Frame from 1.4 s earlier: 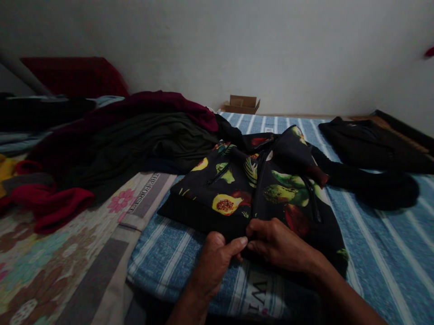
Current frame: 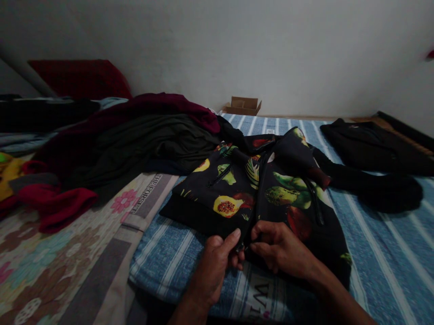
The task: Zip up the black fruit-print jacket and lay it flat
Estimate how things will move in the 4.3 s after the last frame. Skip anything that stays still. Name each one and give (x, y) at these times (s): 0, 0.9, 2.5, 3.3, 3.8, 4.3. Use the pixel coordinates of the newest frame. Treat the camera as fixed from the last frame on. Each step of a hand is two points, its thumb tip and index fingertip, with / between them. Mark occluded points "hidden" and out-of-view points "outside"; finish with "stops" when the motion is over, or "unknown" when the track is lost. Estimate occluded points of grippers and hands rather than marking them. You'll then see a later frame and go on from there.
black fruit-print jacket: (262, 190) (262, 190) hidden (256, 180) (254, 182) (264, 169)
right hand: (252, 248)/(254, 245) (251, 242)/(252, 243) (334, 187)/(335, 197) (358, 160)/(358, 168) (349, 165)/(352, 171) (328, 146)/(326, 150)

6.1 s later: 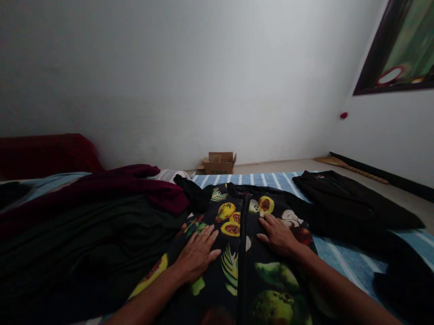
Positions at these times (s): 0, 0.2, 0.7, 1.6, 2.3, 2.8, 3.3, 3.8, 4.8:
black fruit-print jacket: (243, 257) (242, 258) (243, 261) (253, 295) (260, 306) (264, 312) outside outside outside
left hand: (219, 252)/(219, 233) (220, 250)/(218, 231) (175, 276)/(177, 255) outside unknown
right hand: (258, 236)/(259, 222) (254, 248)/(256, 229) (307, 324)/(299, 291) outside unknown

